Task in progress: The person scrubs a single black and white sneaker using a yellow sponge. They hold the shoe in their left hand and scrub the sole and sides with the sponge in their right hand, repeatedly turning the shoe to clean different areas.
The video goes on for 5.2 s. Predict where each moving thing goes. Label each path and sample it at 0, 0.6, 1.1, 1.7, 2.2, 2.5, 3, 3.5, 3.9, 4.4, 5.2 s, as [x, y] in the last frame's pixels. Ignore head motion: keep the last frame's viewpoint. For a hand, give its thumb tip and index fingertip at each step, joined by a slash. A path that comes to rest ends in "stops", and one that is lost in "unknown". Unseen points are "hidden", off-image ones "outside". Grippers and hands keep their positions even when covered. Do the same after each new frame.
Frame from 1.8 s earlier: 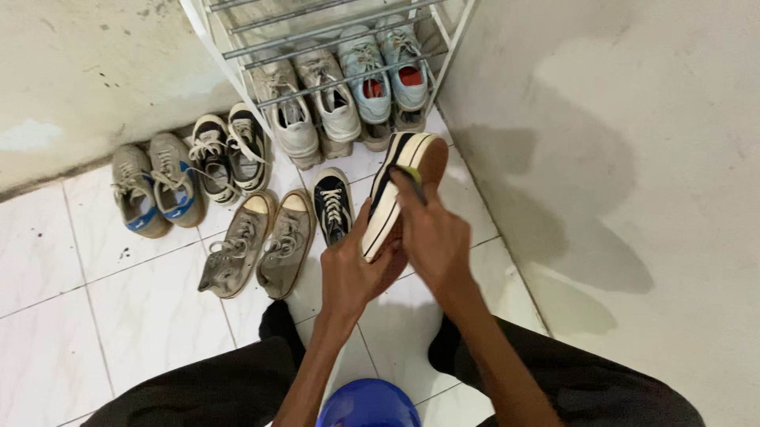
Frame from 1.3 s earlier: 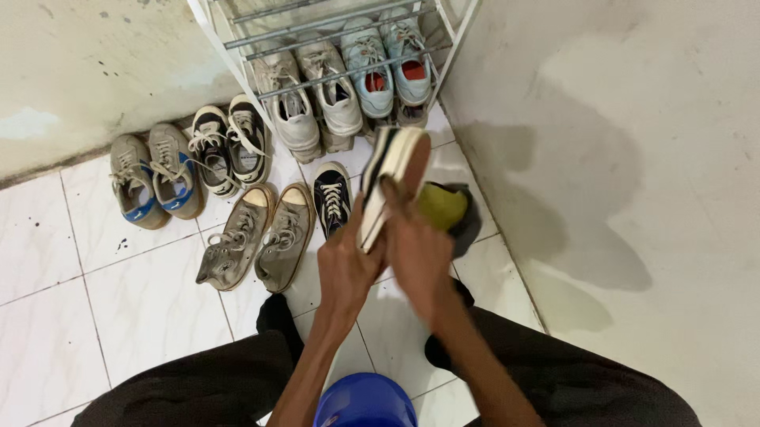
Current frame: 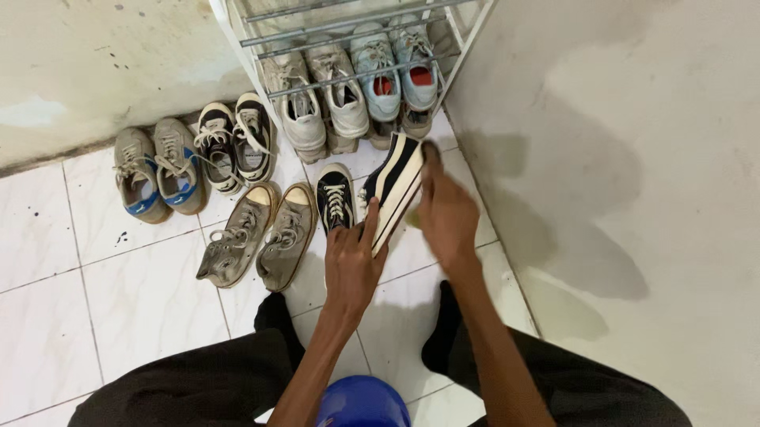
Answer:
black and white sneaker with brown sole: [389, 196] [390, 201] [383, 201] [387, 197] [384, 195] [391, 205] [382, 201] [387, 205] [382, 202] [374, 196] [377, 206]
yellow and gray sponge cloth: [418, 216] [450, 239] [451, 253] [412, 331] [375, 227] [420, 310] [393, 317] [434, 232] [409, 322] [373, 232] [378, 296]
left hand: [382, 246]/[370, 201] [387, 240]/[352, 199] [383, 236]/[343, 196] [389, 237]/[351, 197] [374, 235]/[351, 198] [393, 240]/[368, 208] [374, 242]/[358, 203] [388, 246]/[368, 209] [384, 245]/[369, 211] [367, 248]/[359, 207] [376, 250]/[361, 217]
right hand: [425, 174]/[429, 152] [403, 202]/[404, 175] [392, 204]/[388, 176] [394, 228]/[395, 202] [376, 250]/[373, 224] [401, 220]/[401, 194] [377, 245]/[375, 220] [396, 221]/[399, 195] [395, 228]/[395, 198] [376, 254]/[371, 224] [383, 254]/[383, 224]

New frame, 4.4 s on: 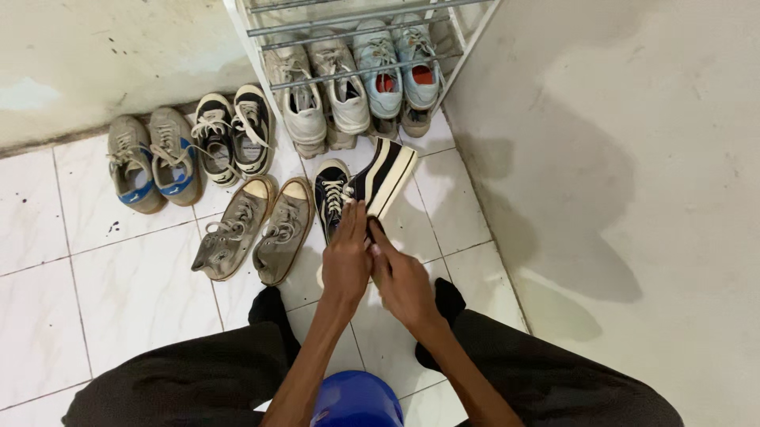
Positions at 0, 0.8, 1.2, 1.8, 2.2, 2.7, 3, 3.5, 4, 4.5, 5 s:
black and white sneaker with brown sole: [376, 193] [379, 203] [384, 223] [389, 233] [388, 220] [393, 203] [399, 209] [380, 198] [385, 200] [401, 204] [400, 202]
yellow and gray sponge cloth: [375, 228] [378, 292] [434, 259] [406, 290] [392, 293] [397, 308] [458, 312] [385, 308] [381, 223] [452, 216] [442, 296]
left hand: [368, 244]/[361, 203] [376, 247]/[363, 213] [381, 263]/[373, 233] [387, 273]/[380, 241] [384, 258]/[380, 226] [384, 254]/[378, 215] [396, 260]/[383, 221] [377, 249]/[364, 212] [374, 252]/[367, 213] [393, 254]/[383, 213] [396, 250]/[383, 210]
right hand: [377, 250]/[373, 220] [384, 251]/[385, 220] [391, 241]/[397, 217] [402, 238]/[409, 219] [402, 245]/[405, 220] [391, 258]/[393, 230] [417, 216]/[418, 187] [392, 233]/[391, 202] [381, 248]/[384, 217] [416, 204]/[423, 177] [425, 198]/[431, 168]

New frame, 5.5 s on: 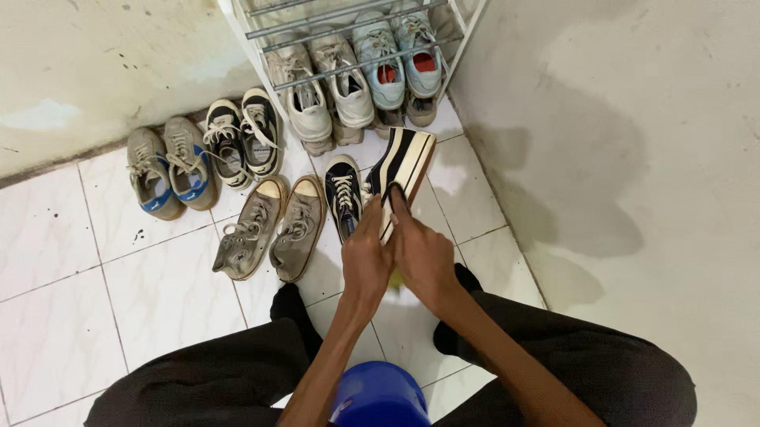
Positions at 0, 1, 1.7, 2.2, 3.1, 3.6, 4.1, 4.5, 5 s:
black and white sneaker with brown sole: [397, 180] [397, 189] [398, 188] [390, 230] [378, 240] [371, 238] [377, 248] stops
yellow and gray sponge cloth: [395, 279] [436, 281] [421, 227] [417, 230] [405, 260] [378, 280] [379, 284] [377, 299] [386, 277]
left hand: [389, 230]/[376, 197] [392, 240]/[379, 202] [403, 228]/[376, 199] [392, 247]/[380, 184] [391, 247]/[362, 224] [369, 236]/[357, 219] [369, 237]/[365, 230] [369, 247]/[370, 234] [380, 254]/[369, 234]
right hand: [396, 223]/[397, 182] [423, 181]/[425, 146] [406, 190]/[454, 140] [396, 253]/[405, 180] [395, 256]/[407, 206] [380, 270]/[388, 234] [385, 260]/[385, 233] [372, 283]/[381, 244] [379, 264]/[383, 232]

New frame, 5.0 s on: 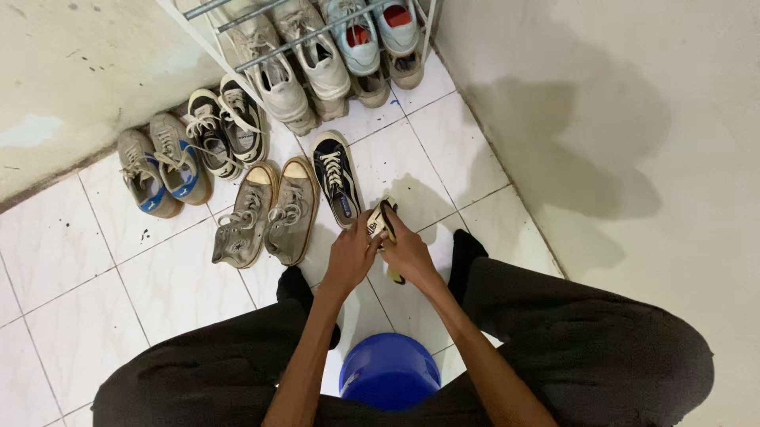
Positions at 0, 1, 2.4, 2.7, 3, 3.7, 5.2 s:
black and white sneaker with brown sole: [376, 224] [394, 206] [397, 209] [396, 206] [396, 210] [391, 205] [390, 204]
yellow and gray sponge cloth: [392, 255] [395, 220] [400, 291] [425, 233] [396, 292] [404, 289] [405, 269]
left hand: [382, 233]/[370, 213] [385, 246]/[381, 205] [393, 251]/[389, 217] [393, 247]/[388, 212] [391, 241]/[393, 213] [394, 245]/[391, 213] [390, 246]/[387, 209]
right hand: [383, 243]/[385, 209] [390, 253]/[390, 212] [400, 251]/[398, 212] [399, 248]/[397, 206] [399, 257]/[398, 214] [402, 247]/[402, 211] [401, 229]/[400, 196]

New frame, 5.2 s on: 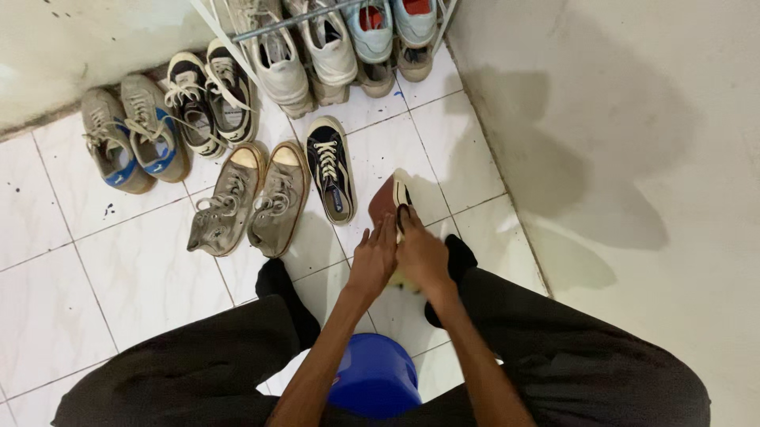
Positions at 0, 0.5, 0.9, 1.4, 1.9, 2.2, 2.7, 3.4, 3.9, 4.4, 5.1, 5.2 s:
yellow and gray sponge cloth: [401, 279] [388, 301] [393, 276] [409, 259] [397, 287] [396, 229] [398, 219] [401, 219] [403, 276] [402, 286] [405, 276] [406, 272]
left hand: [386, 251]/[387, 213] [382, 243]/[385, 210] [388, 256]/[382, 214] [395, 259]/[384, 215] [390, 259]/[382, 213] [381, 254]/[377, 212] [385, 247]/[380, 211] [388, 261]/[384, 219] [389, 265]/[384, 226] [382, 262]/[386, 231] [396, 267]/[386, 226] [395, 270]/[386, 228]
right hand: [401, 237]/[403, 202] [397, 263]/[405, 220] [400, 265]/[405, 226] [400, 233]/[399, 199] [403, 253]/[403, 214] [388, 254]/[395, 216] [392, 244]/[399, 206] [401, 241]/[403, 208] [402, 242]/[390, 211] [400, 249]/[394, 221] [413, 248]/[403, 216] [411, 238]/[398, 209]

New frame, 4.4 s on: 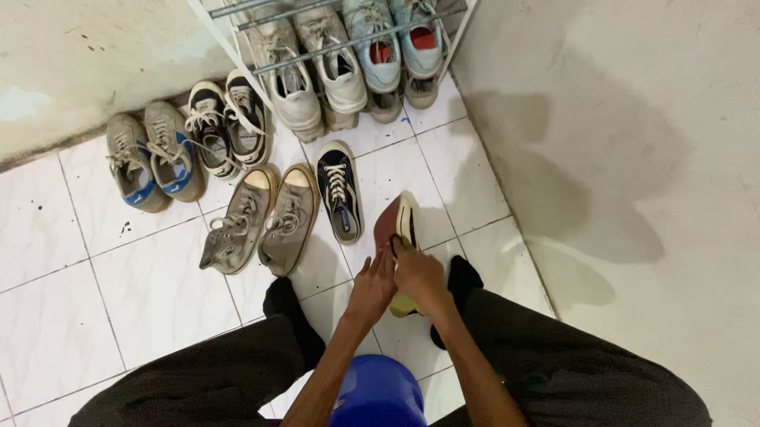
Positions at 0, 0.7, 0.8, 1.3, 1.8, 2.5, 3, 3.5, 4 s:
yellow and gray sponge cloth: [404, 302] [406, 293] [408, 289] [405, 292] [409, 303] [405, 302] [414, 287] [412, 309] [417, 284]
left hand: [385, 279]/[388, 249] [398, 285]/[388, 245] [397, 287]/[388, 246] [398, 290]/[388, 244] [395, 291]/[388, 248] [388, 282]/[377, 235] [396, 287]/[384, 245] [397, 288]/[384, 247] [398, 291]/[388, 252]
right hand: [402, 266]/[396, 239] [415, 266]/[405, 234] [413, 255]/[399, 228] [412, 272]/[399, 240] [409, 276]/[400, 247] [411, 279]/[402, 244] [412, 256]/[398, 225] [414, 276]/[401, 244] [417, 251]/[403, 224]

